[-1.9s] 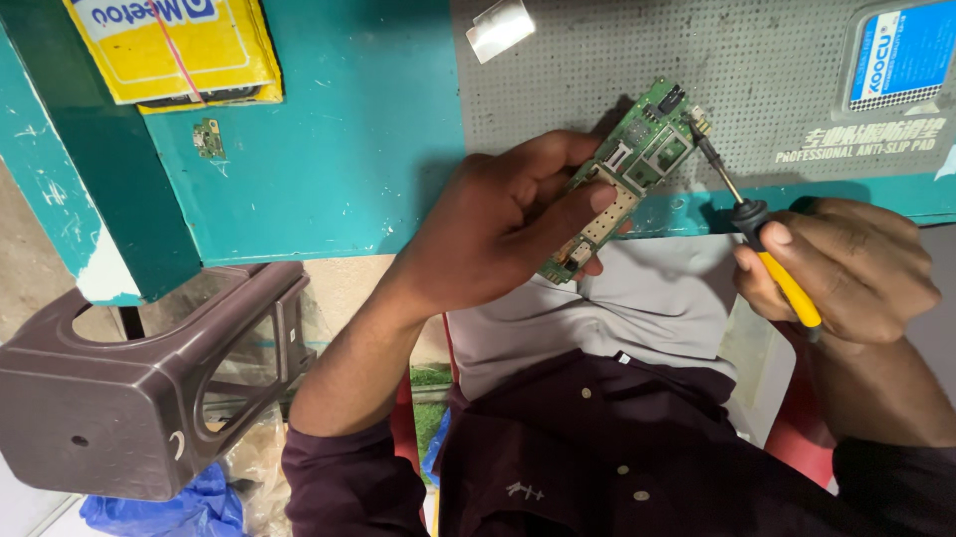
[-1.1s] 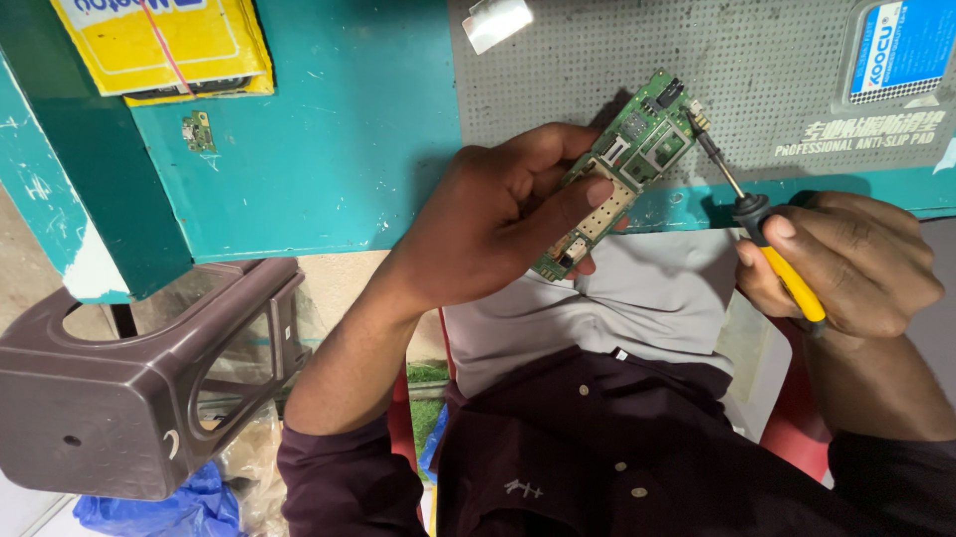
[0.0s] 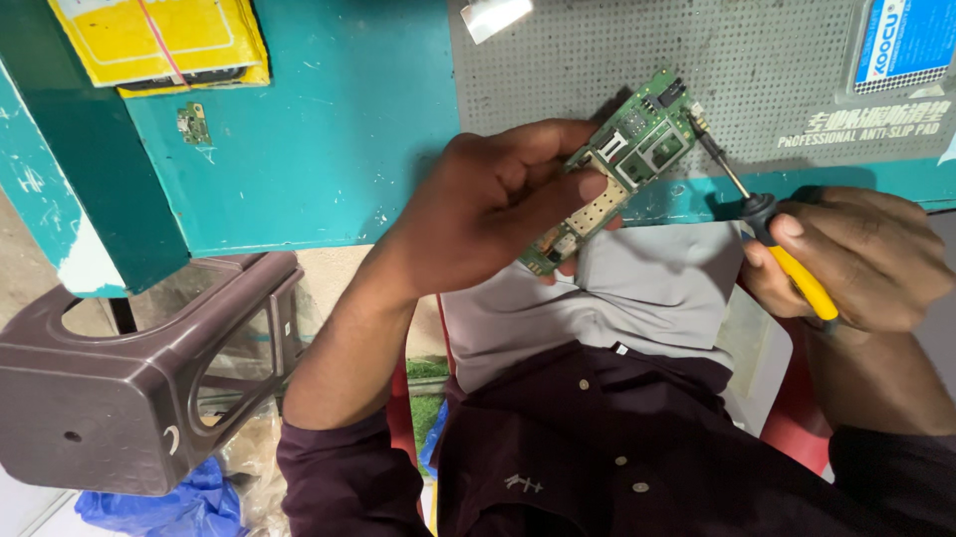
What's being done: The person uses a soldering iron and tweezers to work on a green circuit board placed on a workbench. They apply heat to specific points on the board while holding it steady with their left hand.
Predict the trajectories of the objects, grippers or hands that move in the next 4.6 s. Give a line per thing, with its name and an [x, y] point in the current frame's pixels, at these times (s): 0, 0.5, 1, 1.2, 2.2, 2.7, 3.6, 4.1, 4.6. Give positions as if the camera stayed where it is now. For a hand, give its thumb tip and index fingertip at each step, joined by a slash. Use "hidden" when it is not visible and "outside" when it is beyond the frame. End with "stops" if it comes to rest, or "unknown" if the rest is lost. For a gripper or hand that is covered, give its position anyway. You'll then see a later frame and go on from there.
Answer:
green circuit board: [611, 172] [604, 137] [590, 115] [590, 144] [598, 43] [601, 47] [601, 49] [602, 51] [584, 72]
yellow and black soldering iron: [769, 231] [814, 242] [816, 244] [812, 251] [827, 178] [826, 176] [832, 173] [832, 173] [820, 189]
left hand: [596, 182]/[625, 138] [578, 185]/[598, 74] [557, 121]/[550, 90] [555, 119]/[552, 104] outside/[564, 2] [566, 2]/[560, 2] outside/[543, 26] outside/[546, 21] [568, 35]/[557, 6]
right hand: [745, 247]/[778, 223] [793, 266]/[827, 237] [791, 274]/[825, 245] [797, 274]/[830, 250] [824, 195]/[842, 176] [821, 192]/[841, 172] [825, 189]/[846, 174] [825, 197]/[846, 175] [814, 198]/[828, 184]

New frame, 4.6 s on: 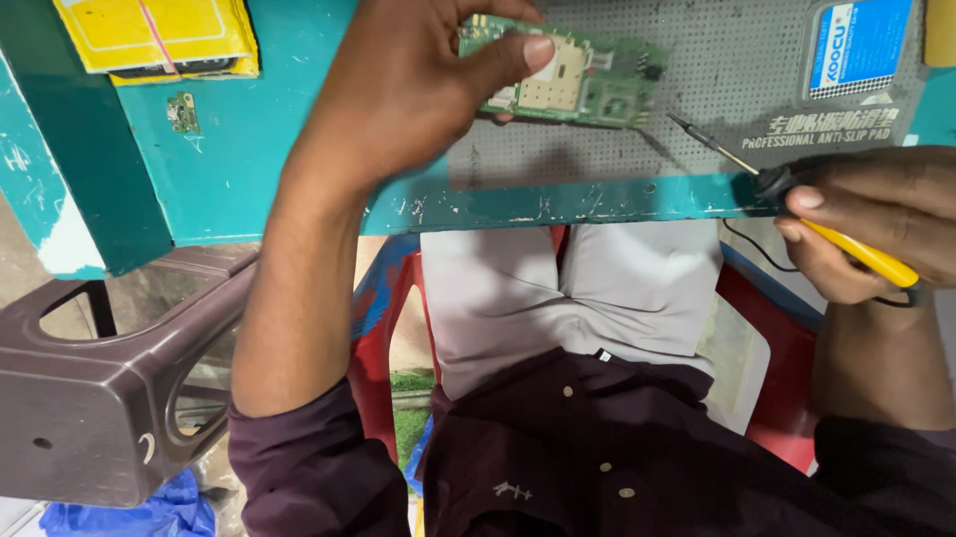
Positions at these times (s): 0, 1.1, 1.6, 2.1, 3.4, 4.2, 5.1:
green circuit board: [562, 78] [571, 79] [561, 47] [587, 67] stops
yellow and black soldering iron: [790, 198] [781, 205] [749, 180] [716, 194] [733, 206] [770, 212] [760, 182]
metal tweezers: hidden hidden hidden hidden [512, 112] [551, 128] [544, 115]
left hand: [547, 42]/[537, 17] [556, 137]/[545, 44] [549, 113]/[532, 16] [846, 118]/[929, 42] [628, 59]/[601, 8] [549, 156]/[563, 131] [555, 136]/[557, 115]
right hand: [786, 207]/[798, 193] [776, 215]/[789, 202] [747, 189]/[753, 171] [720, 188]/[711, 192] [733, 213]/[745, 207] [767, 214]/[775, 201] [757, 198]/[767, 173]

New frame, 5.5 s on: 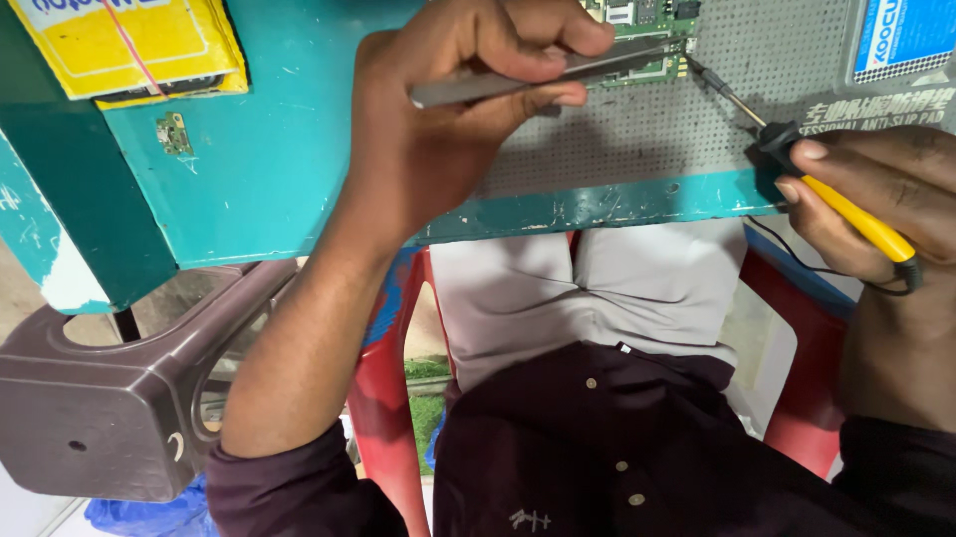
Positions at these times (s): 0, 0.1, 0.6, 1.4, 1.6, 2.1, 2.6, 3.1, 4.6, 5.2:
yellow and black soldering iron: [795, 158] [795, 158] [802, 156] [808, 157] [810, 156] [805, 155] [813, 154] stops
metal tweezers: [545, 72] [544, 66] [541, 44] [539, 39] [539, 39] [542, 38] [542, 38] [543, 38] [563, 40] [564, 39]
left hand: [577, 89]/[537, 73] [577, 81]/[535, 63] [564, 56]/[535, 42] [575, 56]/[569, 30] [572, 57]/[568, 33] [579, 54]/[570, 26] [578, 51]/[576, 37] [575, 49]/[580, 33] stops
right hand: [789, 174]/[806, 148] [790, 176]/[809, 149] [795, 177]/[813, 150] [798, 182]/[820, 154] [799, 182]/[821, 155] [801, 176]/[822, 151] [805, 181]/[828, 152] stops

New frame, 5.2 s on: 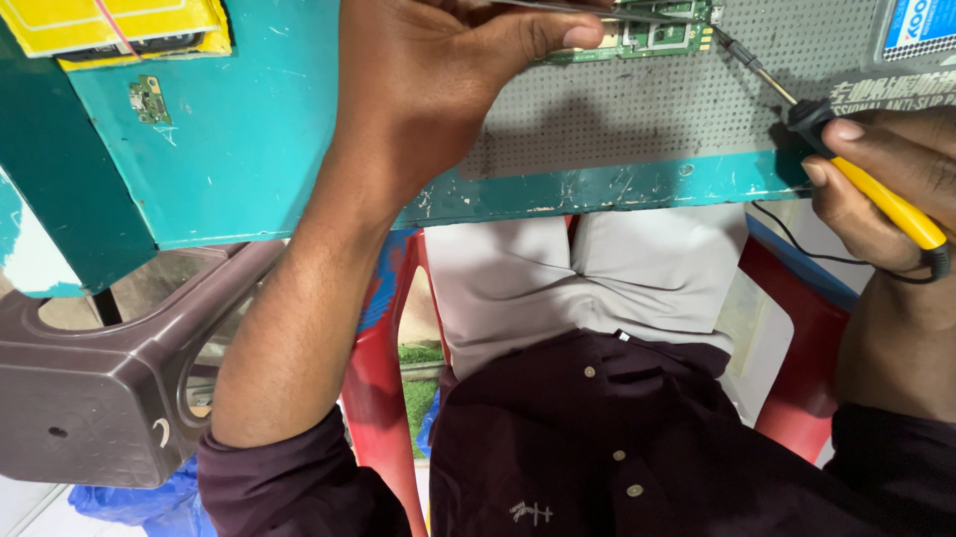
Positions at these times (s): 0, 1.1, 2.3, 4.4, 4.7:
metal tweezers: [575, 7] [580, 9] [613, 14] hidden hidden

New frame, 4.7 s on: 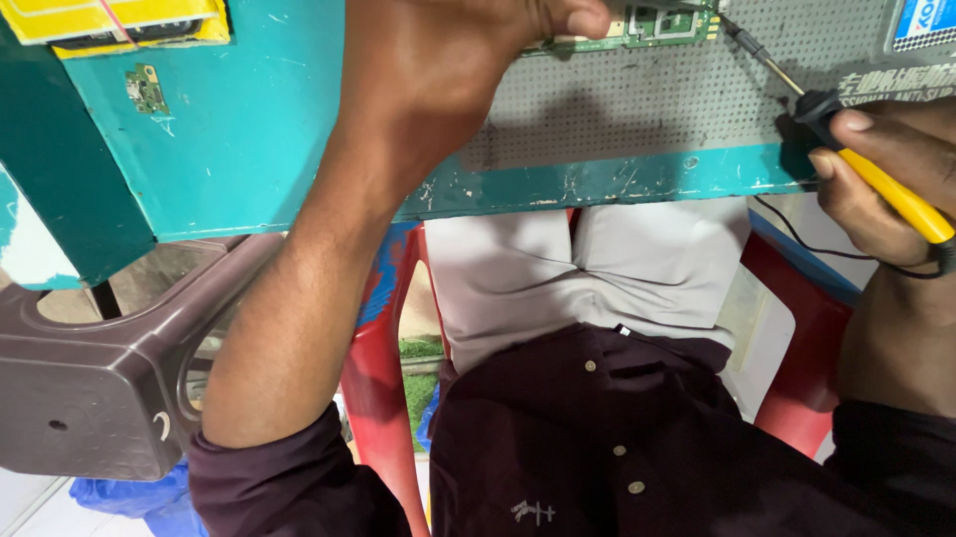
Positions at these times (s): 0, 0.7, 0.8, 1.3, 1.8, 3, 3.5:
green circuit board: [620, 22] [620, 22] [620, 22] [620, 22] [591, 54] [627, 74] [627, 74]
yellow and black soldering iron: [832, 128] [819, 128] [819, 128] [821, 130] [877, 124] [823, 53] [829, 77]
metal tweezers: hidden [541, 3] [539, 1] outside outside outside outside
right hand: [820, 157]/[848, 121] [810, 155]/[835, 126] [811, 155]/[835, 127] [820, 153]/[846, 129] [851, 144]/[887, 106] [814, 77]/[828, 36] [803, 110]/[804, 99]

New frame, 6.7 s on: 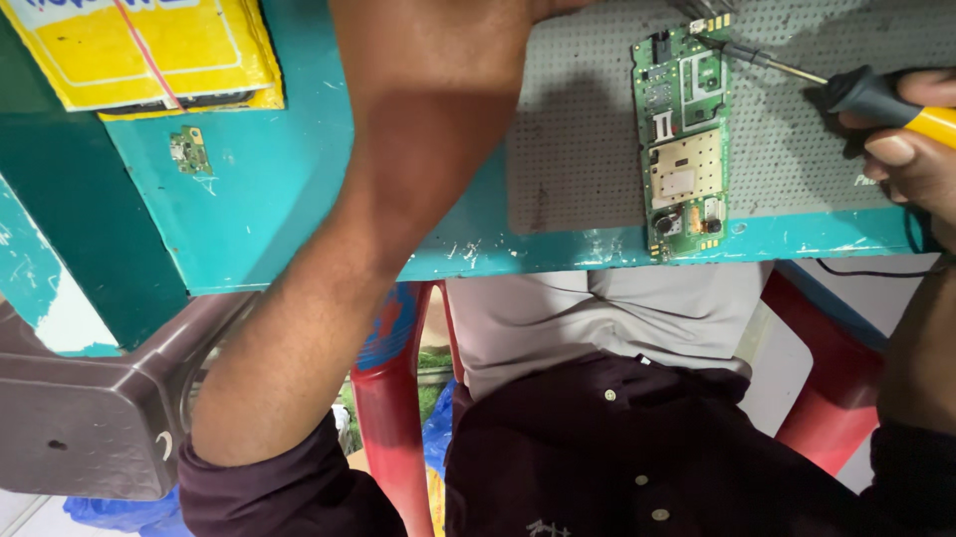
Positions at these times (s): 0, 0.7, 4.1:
yellow and black soldering iron: [874, 101] [874, 105] [899, 87]
right hand: [870, 134]/[875, 125] [863, 139]/[859, 130] [901, 116]/[914, 108]

